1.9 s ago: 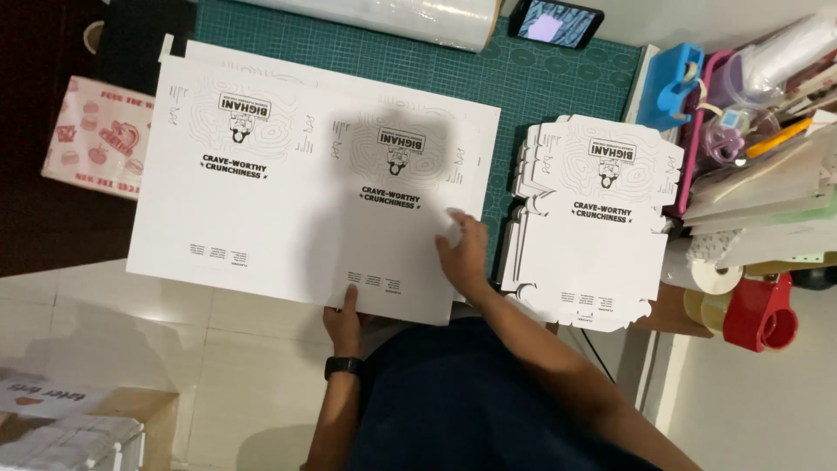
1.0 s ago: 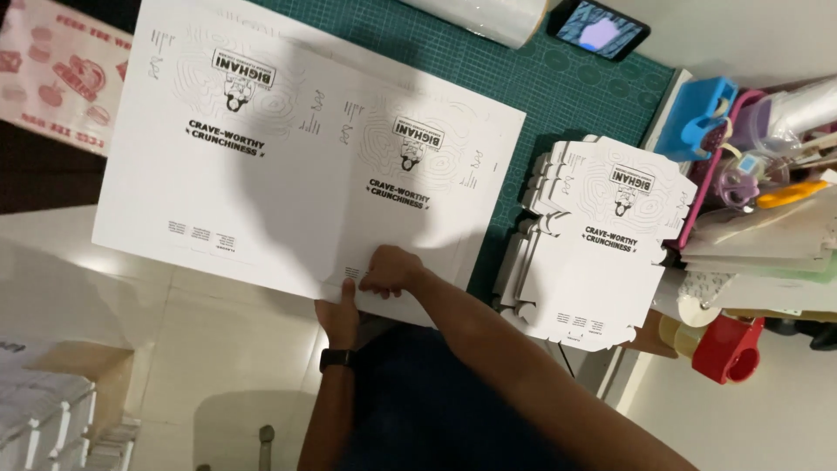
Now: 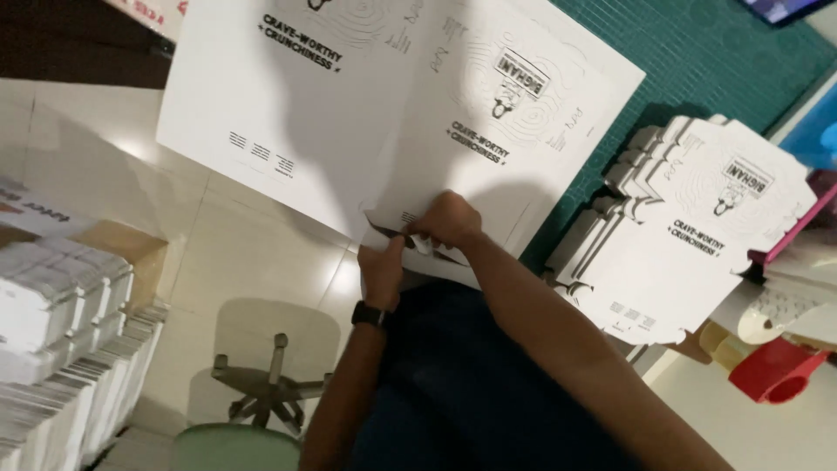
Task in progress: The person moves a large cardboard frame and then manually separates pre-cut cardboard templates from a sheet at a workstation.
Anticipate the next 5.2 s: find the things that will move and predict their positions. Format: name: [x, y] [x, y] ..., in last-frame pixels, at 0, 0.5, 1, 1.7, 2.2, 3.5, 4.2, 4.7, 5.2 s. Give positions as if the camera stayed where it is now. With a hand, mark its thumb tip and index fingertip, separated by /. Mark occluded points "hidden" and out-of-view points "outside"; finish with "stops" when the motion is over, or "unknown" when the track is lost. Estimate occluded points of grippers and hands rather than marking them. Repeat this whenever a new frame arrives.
large white pre-cut cardboard sheets (frame): [392, 105] [382, 101] [405, 97] [431, 112] [422, 101] [414, 102] [399, 94] [394, 104] [389, 102]
bunch of white printed box templates: [479, 144] [467, 156] [486, 155] [493, 155] [480, 155] [489, 152] [479, 146] [483, 147] [493, 146]
left hand: [405, 232]/[395, 215] [410, 240]/[392, 244] [472, 266]/[536, 211] [479, 271]/[536, 198] [476, 266]/[527, 195] [520, 239]/[553, 146] [518, 205]/[541, 137] [518, 210]/[541, 143] [568, 151]/[538, 57]
right hand: [401, 231]/[422, 236] [492, 265]/[489, 276] [495, 271]/[478, 260] [503, 278]/[480, 275] [496, 252]/[490, 268] [551, 194]/[544, 208] [531, 190]/[533, 201] [555, 163]/[553, 175] [569, 141]/[573, 147]

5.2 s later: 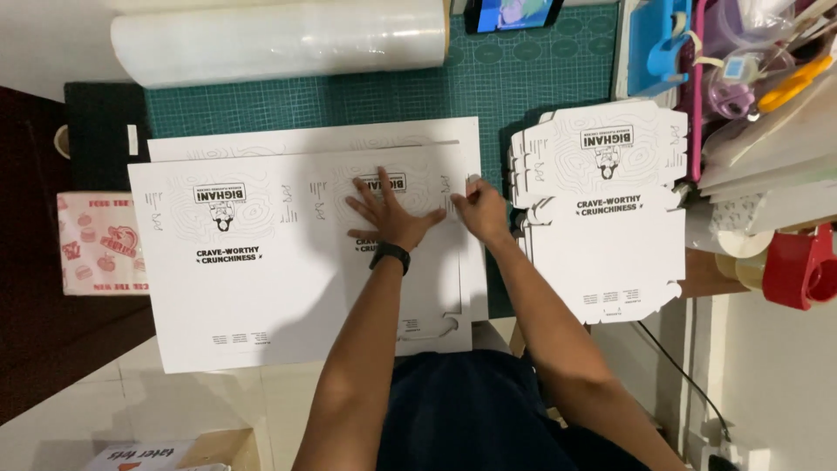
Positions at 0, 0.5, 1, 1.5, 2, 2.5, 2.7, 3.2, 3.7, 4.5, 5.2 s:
left hand: [444, 211]/[378, 167] [448, 208]/[373, 167] [451, 201]/[372, 166] [419, 195]/[369, 172] [432, 198]/[371, 169] [433, 215]/[379, 174] [454, 239]/[393, 194] [457, 236]/[381, 200] [455, 237]/[379, 202] [450, 235]/[378, 205] [447, 263]/[404, 202]
right hand: [453, 196]/[462, 196] [457, 200]/[467, 199] [455, 190]/[467, 185] [413, 201]/[426, 195] [408, 214]/[423, 205] [460, 226]/[465, 211] [461, 234]/[466, 212] [462, 234]/[469, 226] [456, 239]/[465, 234] [449, 254]/[456, 251] [445, 253]/[455, 248]

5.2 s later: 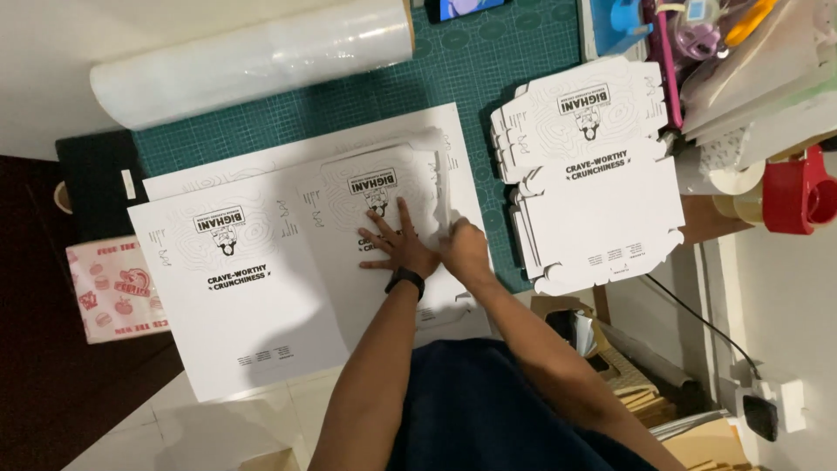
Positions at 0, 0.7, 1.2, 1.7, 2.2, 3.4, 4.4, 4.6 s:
large white pre-cut cardboard sheets (frame): [303, 259] [313, 265] [305, 262] [288, 264] [295, 258] [282, 251] [256, 251] [257, 255]
bunch of white printed box templates: [387, 235] [392, 241] [386, 234] [372, 240] [372, 240] [358, 227] [367, 221] [374, 229]
left hand: [446, 249]/[393, 197] [445, 245]/[396, 186] [448, 251]/[392, 196] [315, 179]/[297, 144] [317, 183]/[307, 163] [301, 196]/[293, 186] [283, 228]/[269, 233] [270, 260]/[263, 278]
right hand: [443, 239]/[451, 234] [427, 235]/[441, 221] [453, 243]/[463, 224] [432, 272]/[434, 248] [441, 275]/[453, 253] [318, 220]/[330, 247] [326, 256]/[345, 270] [340, 265]/[357, 275]

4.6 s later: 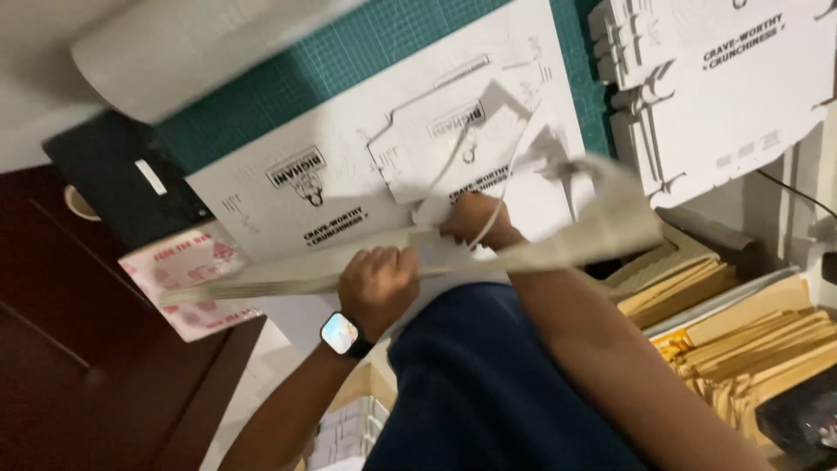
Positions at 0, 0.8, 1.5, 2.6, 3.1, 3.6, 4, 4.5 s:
large white pre-cut cardboard sheets (frame): [386, 255] [402, 225] [403, 237] [398, 254] [397, 208] [411, 260] [403, 222] [429, 230]
bunch of white printed box templates: [476, 183] [485, 192] [486, 187] [477, 211] [480, 209] [476, 180] [494, 193] [499, 196]
left hand: [403, 258]/[399, 278] [410, 248]/[377, 230] [418, 324]/[413, 320] [474, 303]/[457, 301] [438, 296]/[436, 297] [460, 348]/[427, 357] [431, 308]/[436, 309] [535, 286]/[521, 260]
right hand: [439, 228]/[463, 236] [433, 243]/[458, 248] [450, 278]/[472, 275] [460, 306]/[481, 302] [465, 314]/[482, 298] [471, 278]/[479, 269] [568, 257]/[578, 262] [583, 249]/[594, 244]

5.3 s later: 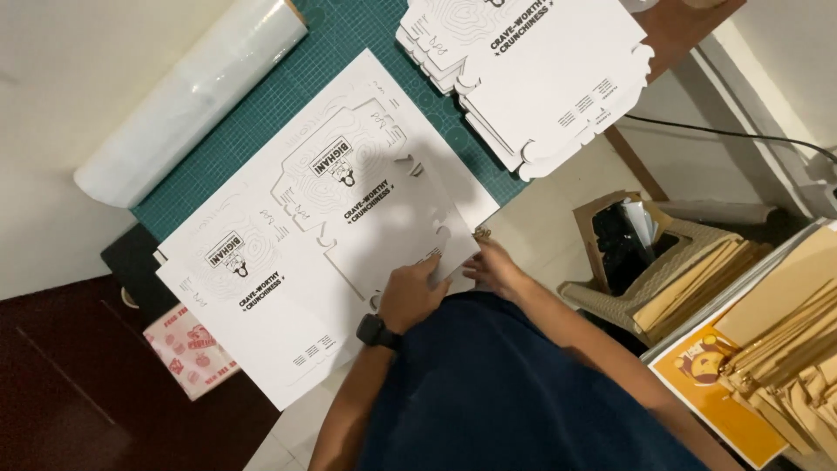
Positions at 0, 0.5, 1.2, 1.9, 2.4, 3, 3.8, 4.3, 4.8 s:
large white pre-cut cardboard sheets (frame): [314, 242] [275, 269] [204, 276] [236, 270] [314, 250] [314, 243] [296, 266] [289, 266] [300, 259]
bunch of white printed box templates: [369, 204] [372, 200] [380, 167] [555, 106] [542, 25] [534, 42] stops
left hand: [451, 276]/[442, 253] [344, 311]/[335, 275] [218, 377]/[214, 358] [322, 313]/[305, 289] [443, 278]/[423, 251] [447, 272]/[426, 247] [412, 288]/[394, 270] [402, 297]/[381, 272] [428, 283]/[405, 261]
right hand: [479, 234]/[472, 243] [444, 238]/[451, 234] [462, 183]/[464, 172] [720, 141]/[719, 30] [634, 90]/[634, 65] [605, 115]/[615, 102] [406, 290]/[403, 261] [414, 280]/[411, 259] [416, 288]/[412, 259]

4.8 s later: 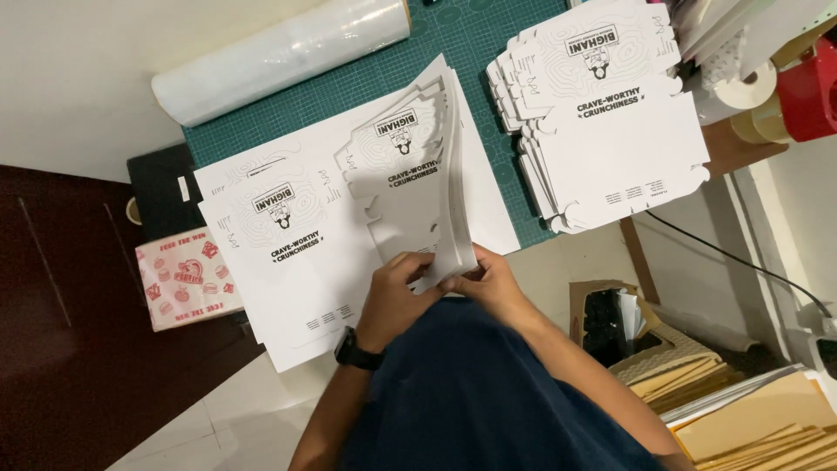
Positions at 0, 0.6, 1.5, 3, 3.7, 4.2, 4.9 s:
large white pre-cut cardboard sheets (frame): [343, 220] [344, 221] [362, 227] [353, 223] [367, 209] [364, 215] [369, 219]
left hand: [453, 282]/[436, 257] [464, 276]/[444, 255] [329, 321]/[337, 330] [354, 295]/[343, 270] [368, 300]/[356, 224] [373, 296]/[358, 223] [376, 299]/[361, 225]
right hand: [436, 285]/[439, 258] [432, 292]/[442, 255] [518, 258]/[534, 262] [399, 297]/[398, 306] [396, 285]/[412, 302] [413, 288]/[395, 308] [418, 300]/[395, 308]

